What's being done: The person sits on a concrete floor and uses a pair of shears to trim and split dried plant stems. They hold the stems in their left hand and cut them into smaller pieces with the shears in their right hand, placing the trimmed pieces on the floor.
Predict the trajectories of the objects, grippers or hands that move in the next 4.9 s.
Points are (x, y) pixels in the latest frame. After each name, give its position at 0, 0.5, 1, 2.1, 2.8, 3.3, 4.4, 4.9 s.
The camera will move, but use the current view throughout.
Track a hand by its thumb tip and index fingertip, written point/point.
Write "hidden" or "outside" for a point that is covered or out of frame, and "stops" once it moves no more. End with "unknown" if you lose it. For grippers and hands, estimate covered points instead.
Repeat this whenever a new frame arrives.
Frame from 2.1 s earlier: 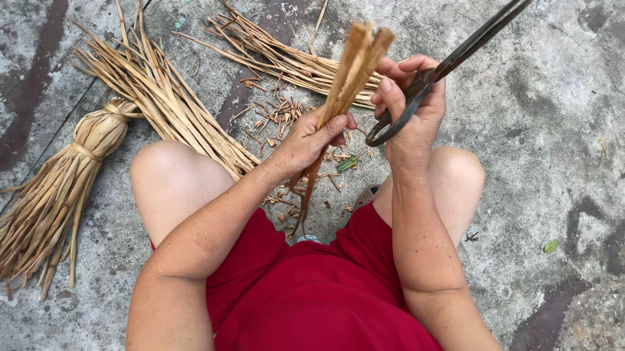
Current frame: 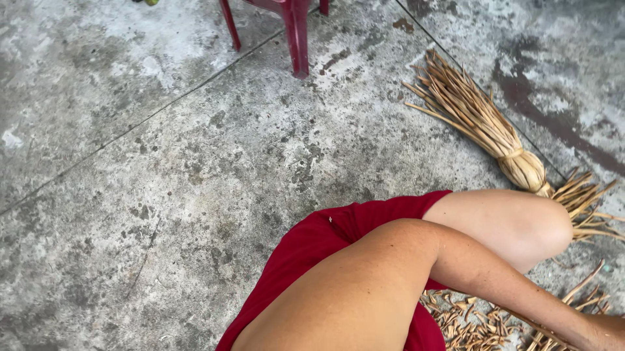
small bunch of dried brown stems: hidden hidden (597, 329) outside outside outside stops

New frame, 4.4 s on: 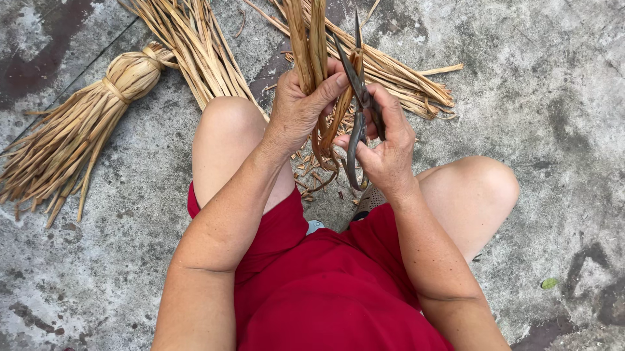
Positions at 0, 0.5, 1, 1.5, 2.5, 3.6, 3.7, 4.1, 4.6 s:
dark metal shears: (361, 101) (358, 100) (387, 88) (438, 78) (442, 84) (383, 104) (388, 109) (426, 81) (428, 89)
small bunch of dried brown stems: (315, 93) (315, 89) (329, 93) (367, 118) (362, 116) (322, 101) (327, 105) (337, 109) (341, 119)
left hand: (343, 80)/(346, 76) (338, 75)/(341, 69) (359, 87)/(360, 83) (375, 119)/(385, 126) (383, 132)/(377, 110) (344, 83)/(351, 75) (350, 90)/(358, 83) (365, 113)/(367, 93) (366, 112)/(373, 104)
right hand: (332, 137)/(367, 85) (333, 135)/(365, 89) (351, 116)/(381, 80) (405, 92)/(442, 62) (397, 94)/(434, 70) (347, 131)/(378, 82) (353, 124)/(382, 83) (375, 100)/(405, 69) (380, 98)/(412, 75)

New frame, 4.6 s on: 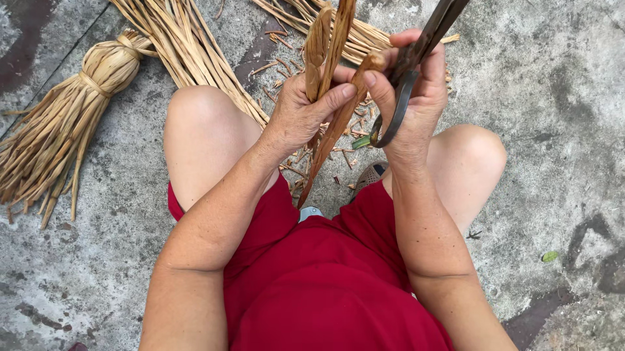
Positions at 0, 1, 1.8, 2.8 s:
dark metal shears: (414, 60) (346, 82) (356, 81) (362, 68)
small bunch of dried brown stems: (323, 99) (295, 82) (305, 85) (306, 91)
left hand: (350, 90)/(358, 81) (319, 56)/(313, 39) (331, 70)/(330, 58) (333, 78)/(333, 72)
right hand: (363, 73)/(397, 46) (312, 109)/(340, 58) (321, 98)/(343, 70) (336, 81)/(340, 73)

